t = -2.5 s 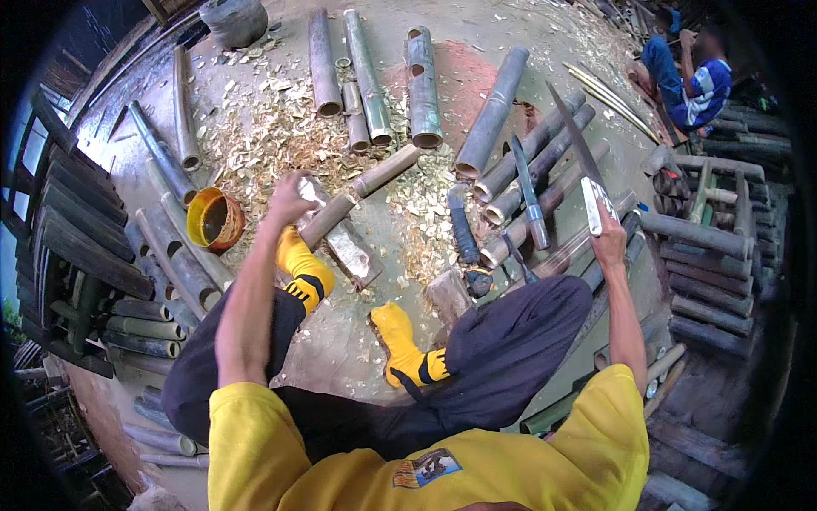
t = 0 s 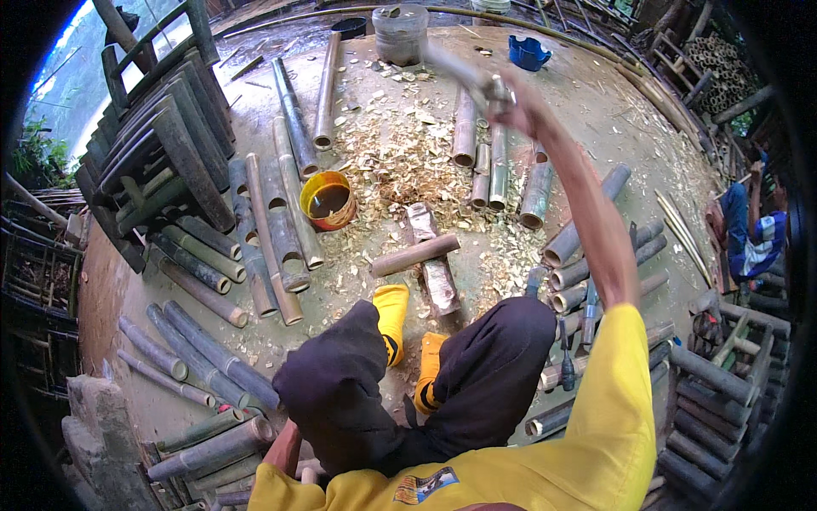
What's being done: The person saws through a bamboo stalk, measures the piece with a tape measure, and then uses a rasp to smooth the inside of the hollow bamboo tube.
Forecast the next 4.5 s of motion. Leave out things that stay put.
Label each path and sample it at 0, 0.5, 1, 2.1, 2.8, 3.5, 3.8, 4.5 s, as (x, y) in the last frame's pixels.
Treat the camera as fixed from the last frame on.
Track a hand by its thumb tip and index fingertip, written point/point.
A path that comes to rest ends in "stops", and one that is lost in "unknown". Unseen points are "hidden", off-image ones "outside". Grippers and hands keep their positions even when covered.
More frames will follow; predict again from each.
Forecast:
short smooth brown bamboo tube: (415, 254) (415, 254) (415, 254) (415, 254) (312, 267) (336, 268) (345, 289) (402, 221)
bamboo offcut: (462, 72) (397, 3) hidden hidden hidden hidden hidden hidden
whitish wooden block: (431, 259) (431, 259) (431, 259) (436, 260) (448, 263) (435, 264) (428, 277) (455, 272)
right hand: (499, 75)/(484, 84) (466, 194)/(467, 189) (519, 261)/(506, 231) (443, 319)/(468, 290) (471, 303)/(482, 278) (452, 298)/(462, 266) (459, 304)/(450, 270) (589, 317)/(605, 312)

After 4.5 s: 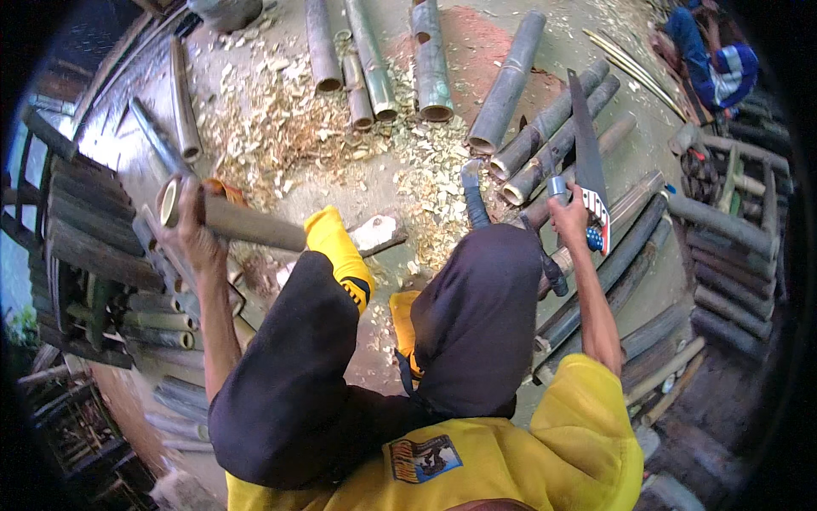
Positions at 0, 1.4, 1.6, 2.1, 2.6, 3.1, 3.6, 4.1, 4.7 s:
machete with blue-grey handle collar: (551, 179) (369, 214) (372, 190) (373, 217) (375, 211) (363, 206) (378, 188) (371, 188) (372, 214)
short smooth brown bamboo tube: (240, 221) (309, 225) (302, 229) (314, 222) (309, 222) (298, 229) (300, 230) stops
left hand: (192, 184)/(192, 177) (282, 214)/(276, 204) (276, 222)/(271, 209) (291, 207)/(282, 193) (278, 213)/(273, 210) (277, 235)/(269, 216) (284, 246)/(282, 220) (261, 222)/(249, 216) (275, 219)/(262, 199)
right hand: (549, 197)/(568, 184) (388, 260)/(401, 247) (376, 265)/(390, 250) (388, 268)/(402, 252) (391, 262)/(405, 249) (379, 263)/(395, 253) (379, 265)/(398, 250) (377, 260)/(399, 237) (387, 259)/(404, 251)

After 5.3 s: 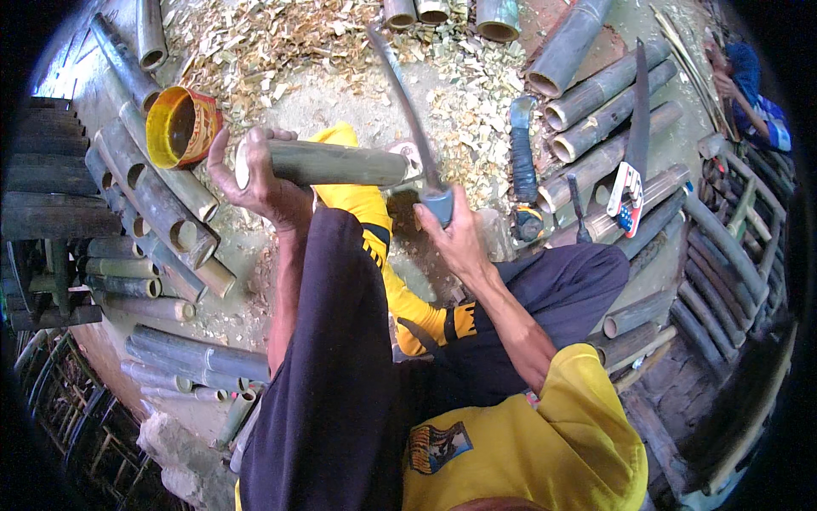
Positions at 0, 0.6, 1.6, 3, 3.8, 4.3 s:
machete with blue-grey handle collar: (417, 134) (409, 144) (417, 126) (397, 150) (437, 131) (427, 126)
short smooth brown bamboo tube: (324, 164) (338, 173) (323, 176) (340, 149) (328, 166) (327, 166)
left hand: (253, 136)/(224, 131) (287, 156)/(262, 138) (265, 170)/(243, 153) (338, 191)/(316, 143) (271, 132)/(251, 128) (281, 133)/(262, 124)
right hand: (418, 210)/(440, 195) (414, 201)/(432, 190) (414, 201)/(432, 193) (410, 216)/(426, 203) (427, 228)/(451, 197) (418, 213)/(439, 195)

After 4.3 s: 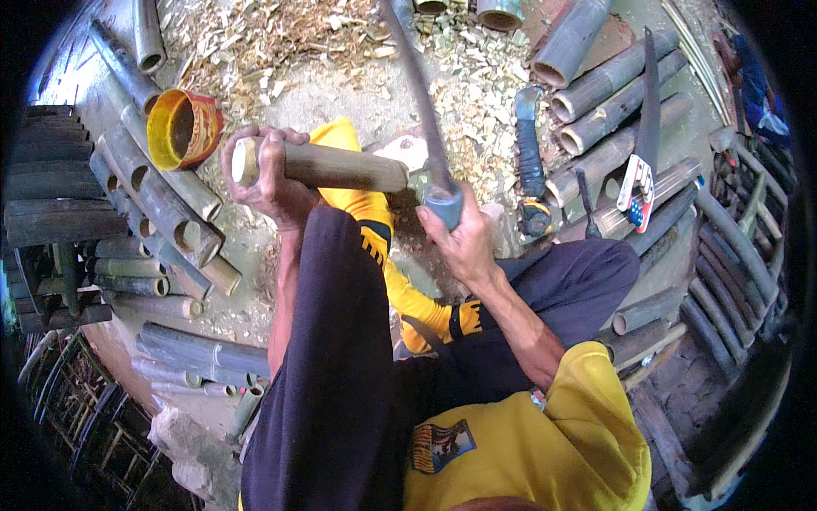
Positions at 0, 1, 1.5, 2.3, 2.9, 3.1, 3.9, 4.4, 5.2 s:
machete with blue-grey handle collar: (428, 121) (467, 107) (410, 144) (455, 107) (406, 144) (447, 122) (435, 111) (429, 120) (436, 117)
short smooth brown bamboo tube: (323, 166) (326, 169) (339, 170) (326, 167) (323, 177) (330, 174) (320, 174) (327, 178) (328, 181)
left hand: (273, 135)/(255, 127) (273, 142)/(257, 138) (281, 164)/(267, 140) (259, 140)/(247, 135) (271, 159)/(259, 137) (284, 160)/(271, 137) (255, 184)/(251, 156) (276, 188)/(273, 148) (264, 187)/(256, 171)

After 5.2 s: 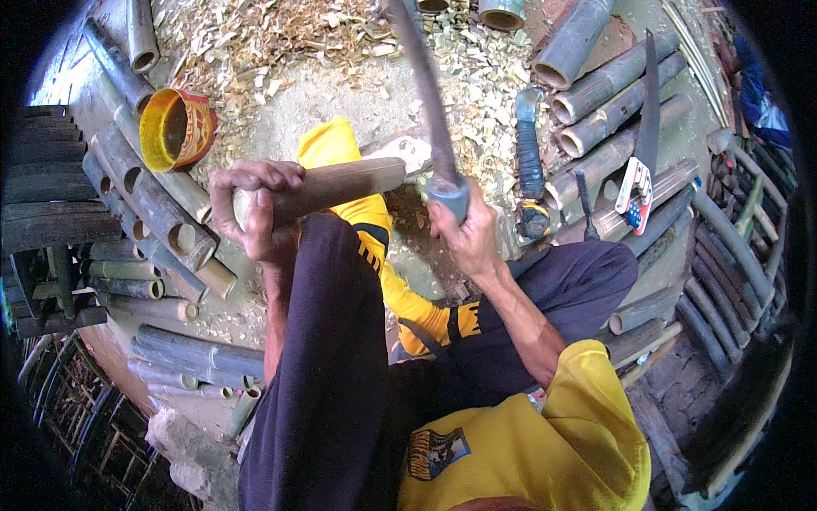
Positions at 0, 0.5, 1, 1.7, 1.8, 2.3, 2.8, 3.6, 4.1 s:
machete with blue-grey handle collar: (434, 118) (431, 117) (442, 120) (403, 141) (424, 119) (417, 162) (459, 154) (431, 91) (357, 108)
short smooth brown bamboo tube: (324, 187) (315, 182) (329, 191) (260, 158) stops
short grey bamboo tube with node: hidden hidden hidden outside outside outside outside (348, 143) (352, 148)
left hand: (258, 194)/(249, 176) (242, 168)/(226, 155) (263, 194)/(249, 173) (233, 240)/(228, 237) (209, 242)/(205, 243) (349, 49)/(332, 39) outside (357, 163)/(313, 130) (373, 170)/(325, 136)
right hand: (426, 208)/(438, 199) (423, 212)/(440, 192) (424, 211)/(436, 194) (420, 200)/(425, 194) (428, 192)/(434, 187) (421, 225)/(437, 212) (435, 233)/(452, 215) (404, 207)/(431, 166) (393, 189)/(416, 158)

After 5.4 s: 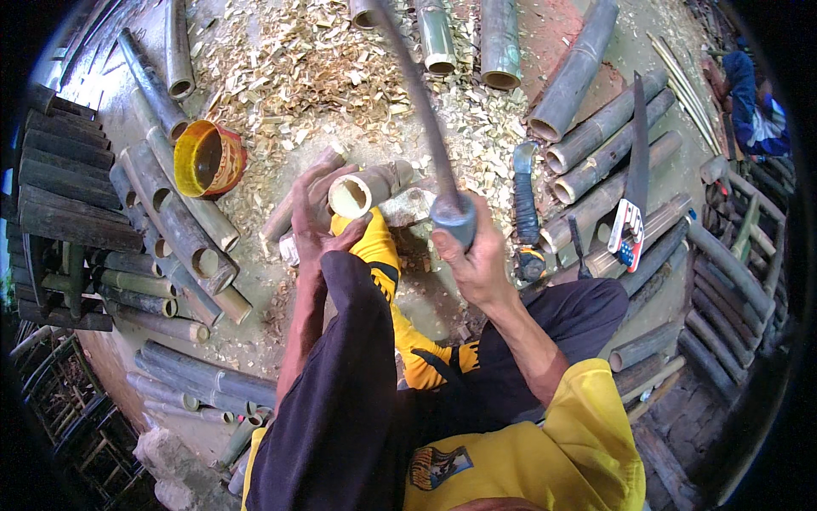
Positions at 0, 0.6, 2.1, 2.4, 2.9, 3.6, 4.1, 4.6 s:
machete with blue-grey handle collar: (431, 134) (458, 114) (587, 104) (388, 125) (422, 110) (414, 168) (396, 152) (410, 172)
short grey bamboo tube with node: (369, 187) (359, 177) (371, 170) (363, 172) (367, 172) (383, 169) (373, 172) (371, 175)
left hand: (373, 212)/(338, 171) (364, 199)/(328, 162) (376, 189)/(345, 151) (370, 191)/(341, 152) (373, 185)/(342, 148) (385, 184)/(356, 148) (383, 189)/(355, 150) (377, 193)/(351, 156)
right hand: (431, 231)/(447, 200) (427, 238)/(443, 195) (454, 208)/(456, 172) (409, 216)/(419, 202) (424, 205)/(424, 194) (415, 224)/(424, 210) (415, 231)/(426, 212) (419, 234)/(428, 218)

